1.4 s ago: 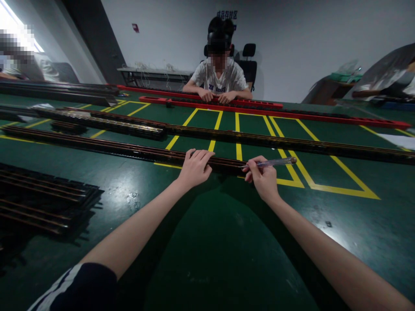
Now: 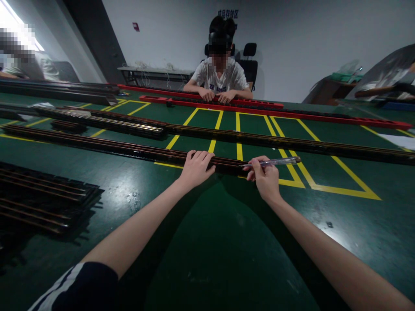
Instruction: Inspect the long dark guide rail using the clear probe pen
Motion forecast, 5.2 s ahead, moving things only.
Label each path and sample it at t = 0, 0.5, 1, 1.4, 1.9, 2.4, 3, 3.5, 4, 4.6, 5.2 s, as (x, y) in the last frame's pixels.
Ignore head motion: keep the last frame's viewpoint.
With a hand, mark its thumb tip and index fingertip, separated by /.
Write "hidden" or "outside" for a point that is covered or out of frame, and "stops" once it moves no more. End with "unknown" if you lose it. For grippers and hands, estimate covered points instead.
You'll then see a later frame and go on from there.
left hand: (215, 165)/(215, 156) (213, 163)/(214, 157) (212, 163)/(216, 156) (207, 163)/(215, 156) (204, 161)/(215, 156) (209, 164)/(216, 156) (215, 165)/(216, 157) (215, 165)/(215, 157) (215, 165)/(216, 157) (214, 164)/(215, 157) (209, 162)/(217, 156)

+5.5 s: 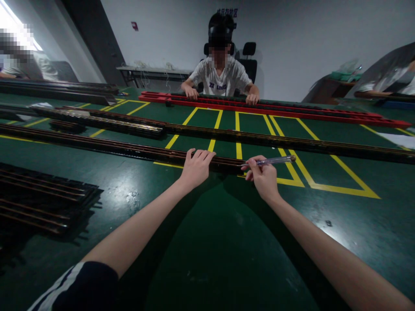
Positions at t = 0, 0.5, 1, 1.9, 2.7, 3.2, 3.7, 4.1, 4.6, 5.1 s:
clear probe pen: (270, 162) (272, 161) (276, 161) (273, 161) (277, 161) (277, 161) (280, 162) (284, 163) (281, 165) (248, 170)
left hand: (206, 163)/(215, 154) (205, 163)/(215, 155) (207, 163)/(215, 155) (206, 163)/(215, 156) (207, 163)/(215, 156) (207, 163)/(215, 155) (206, 163)/(215, 156) (208, 163)/(215, 156) (214, 164)/(211, 154) (215, 164)/(212, 156)
right hand: (248, 158)/(246, 165) (249, 158)/(248, 165) (253, 157)/(251, 165) (248, 158)/(248, 166) (253, 157)/(251, 165) (252, 157)/(251, 165) (256, 156)/(254, 164) (261, 155)/(258, 164) (261, 155)/(257, 159) (239, 164)/(245, 165)

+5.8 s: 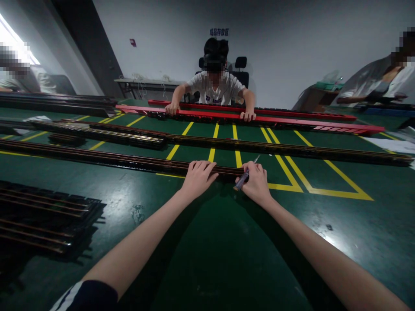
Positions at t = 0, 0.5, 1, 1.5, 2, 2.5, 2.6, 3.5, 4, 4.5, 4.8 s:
long dark guide rail: (117, 160) (121, 161) (124, 161) (132, 162) (134, 162) (143, 164) (144, 164) (154, 165) (160, 166) (167, 166) (167, 166)
right hand: (239, 178)/(244, 174) (250, 177)/(247, 177) (245, 178)/(246, 177) (251, 179)/(249, 177) (243, 177)/(244, 177) (250, 178)/(249, 176) (246, 178)/(247, 177) (246, 179)/(244, 177) (247, 178)/(243, 177) (243, 179)/(240, 175) (242, 178)/(242, 176)

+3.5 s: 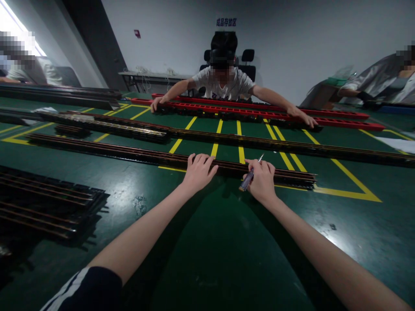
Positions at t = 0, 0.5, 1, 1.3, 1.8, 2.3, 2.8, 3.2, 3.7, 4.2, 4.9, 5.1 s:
long dark guide rail: (157, 158) (163, 159) (169, 159) (170, 159) (180, 161) (180, 161) (186, 162) (195, 163) (197, 164) (212, 165) (223, 168) (224, 168)
right hand: (249, 175)/(248, 173) (250, 174)/(246, 173) (246, 175)/(243, 171) (245, 175)/(245, 172) (255, 179)/(250, 172) (245, 173)/(242, 166) (251, 176)/(247, 171) (248, 175)/(247, 171) (248, 175)/(247, 171) (248, 176)/(247, 171) (248, 175)/(246, 172) (245, 173)/(244, 169)

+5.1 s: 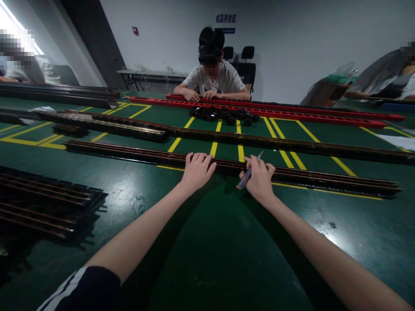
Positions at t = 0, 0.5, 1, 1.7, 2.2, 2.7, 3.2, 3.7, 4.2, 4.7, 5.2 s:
long dark guide rail: (223, 167) (233, 168) (234, 168) (242, 170) (243, 169) (255, 171) (255, 171) (264, 172) (265, 173) (271, 174) (271, 175)
right hand: (244, 172)/(243, 168) (254, 177)/(249, 169) (245, 171)/(246, 169) (244, 173)/(241, 166) (242, 172)/(243, 167) (255, 175)/(251, 169) (244, 172)/(247, 169) (255, 177)/(253, 168) (246, 173)/(248, 169) (252, 177)/(247, 169) (242, 173)/(245, 169)

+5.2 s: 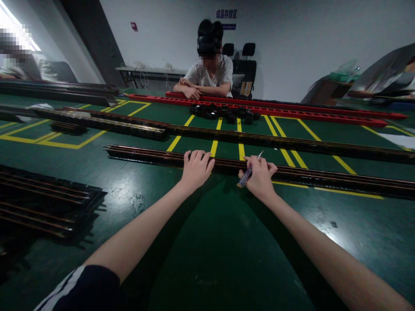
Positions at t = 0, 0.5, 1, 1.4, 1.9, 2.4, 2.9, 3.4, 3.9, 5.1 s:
long dark guide rail: (272, 174) (273, 174) (273, 174) (272, 174) (283, 175) (283, 175) (291, 176) (292, 176) (303, 178) (311, 179)
right hand: (243, 172)/(245, 168) (242, 170)/(245, 169) (242, 171)/(245, 169) (243, 170)/(245, 170) (252, 174)/(244, 170) (241, 172)/(241, 169) (251, 177)/(245, 170) (242, 172)/(243, 171) (252, 176)/(244, 170) (244, 174)/(244, 171)

